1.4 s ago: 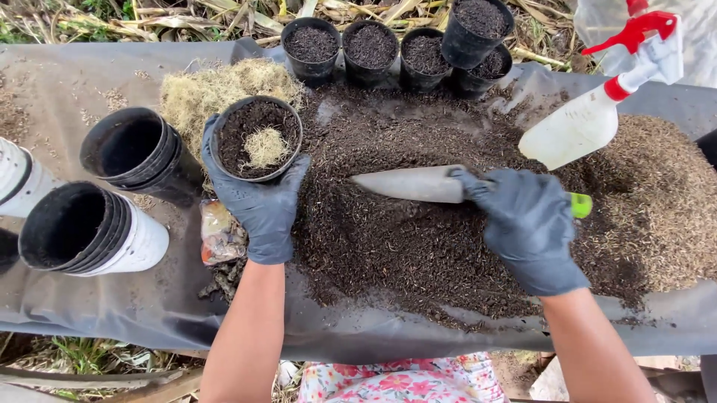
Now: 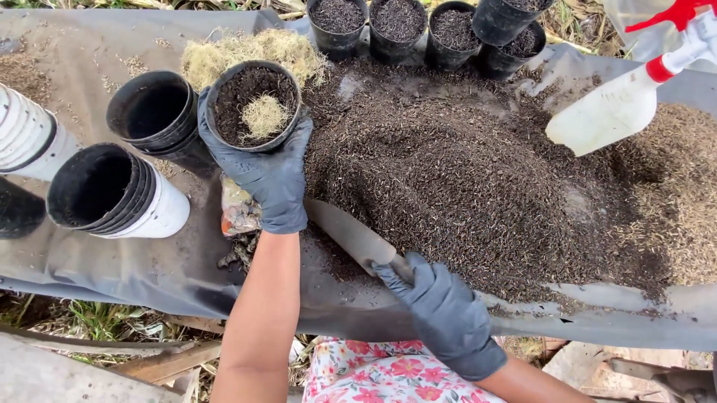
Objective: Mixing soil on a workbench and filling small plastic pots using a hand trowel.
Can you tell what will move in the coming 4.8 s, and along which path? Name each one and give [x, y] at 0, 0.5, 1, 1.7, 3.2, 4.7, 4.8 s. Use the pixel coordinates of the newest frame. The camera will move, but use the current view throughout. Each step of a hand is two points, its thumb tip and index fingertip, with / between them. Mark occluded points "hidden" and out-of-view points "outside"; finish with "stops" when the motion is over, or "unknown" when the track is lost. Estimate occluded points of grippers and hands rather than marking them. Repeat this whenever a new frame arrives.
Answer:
black pot with soil and moss tuft: [254, 107] [260, 109] [256, 108] [289, 113] [313, 114] [301, 115] [302, 116]
metal hand trowel with green handle: [375, 251] [465, 200] [362, 202] [477, 239] [508, 213] [453, 229] [445, 259]
left hand: [306, 118]/[212, 96] [289, 122]/[217, 94] [307, 114]/[211, 98] [331, 134]/[249, 95] [355, 138]/[278, 92] [336, 133]/[263, 92] [324, 134]/[264, 92]
right hand: [402, 258]/[432, 272] [487, 248]/[493, 235] [376, 225]/[403, 240] [507, 269]/[515, 253] [545, 221]/[552, 226] [508, 233]/[487, 232] [490, 260]/[489, 246]

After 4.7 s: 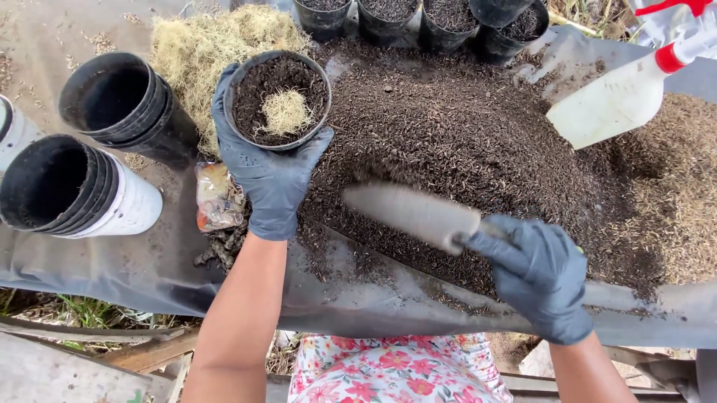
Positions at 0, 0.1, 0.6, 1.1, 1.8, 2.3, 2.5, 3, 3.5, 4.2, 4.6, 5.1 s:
black pot with soil and moss tuft: [278, 102] [279, 103] [288, 103] [296, 109] [288, 105] [244, 100] [249, 104] [256, 103] [274, 104] [297, 110] stops
metal hand trowel with green handle: [443, 224] [434, 254] [526, 199] [501, 247] [517, 133] [499, 95] [411, 73] [422, 90] [465, 194] [598, 187] [578, 163] [584, 114]
left hand: [316, 123]/[234, 75] [303, 123]/[236, 75] [335, 128]/[246, 76] [341, 134]/[256, 80] [337, 127]/[249, 76] [300, 116]/[195, 78] [302, 117]/[199, 79] [308, 115]/[208, 76] [320, 120]/[231, 75] [344, 125]/[259, 78] [342, 125]/[255, 78] [341, 126]/[252, 76]
right hand: [500, 230]/[478, 228] [481, 257]/[480, 242] [562, 211]/[559, 210] [531, 249]/[532, 246] [533, 166]/[535, 150] [520, 138]/[523, 106] [432, 94]/[434, 87] [452, 90]/[436, 86] [494, 212]/[496, 180] [596, 207]/[610, 212] [581, 189]/[582, 193] [591, 141]/[593, 140]

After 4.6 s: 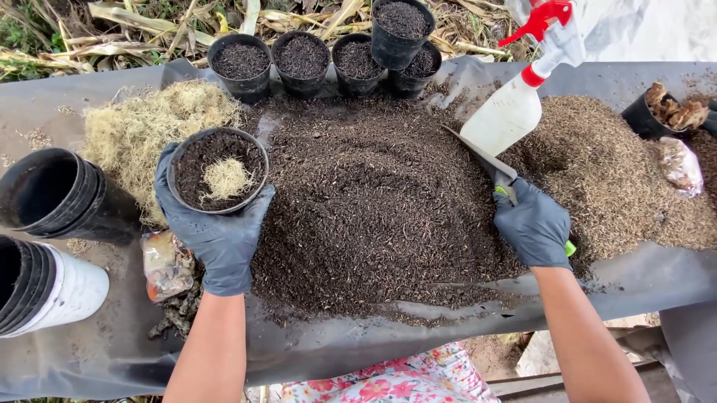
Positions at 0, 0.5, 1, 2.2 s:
black pot with soil and moss tuft: [218, 171] [219, 173] [218, 171] [235, 173]
metal hand trowel with green handle: [496, 170] [483, 130] [419, 126] [505, 203]
right hand: [504, 192]/[508, 194] [493, 151]/[498, 150] [442, 143]/[430, 133] [549, 210]/[513, 181]

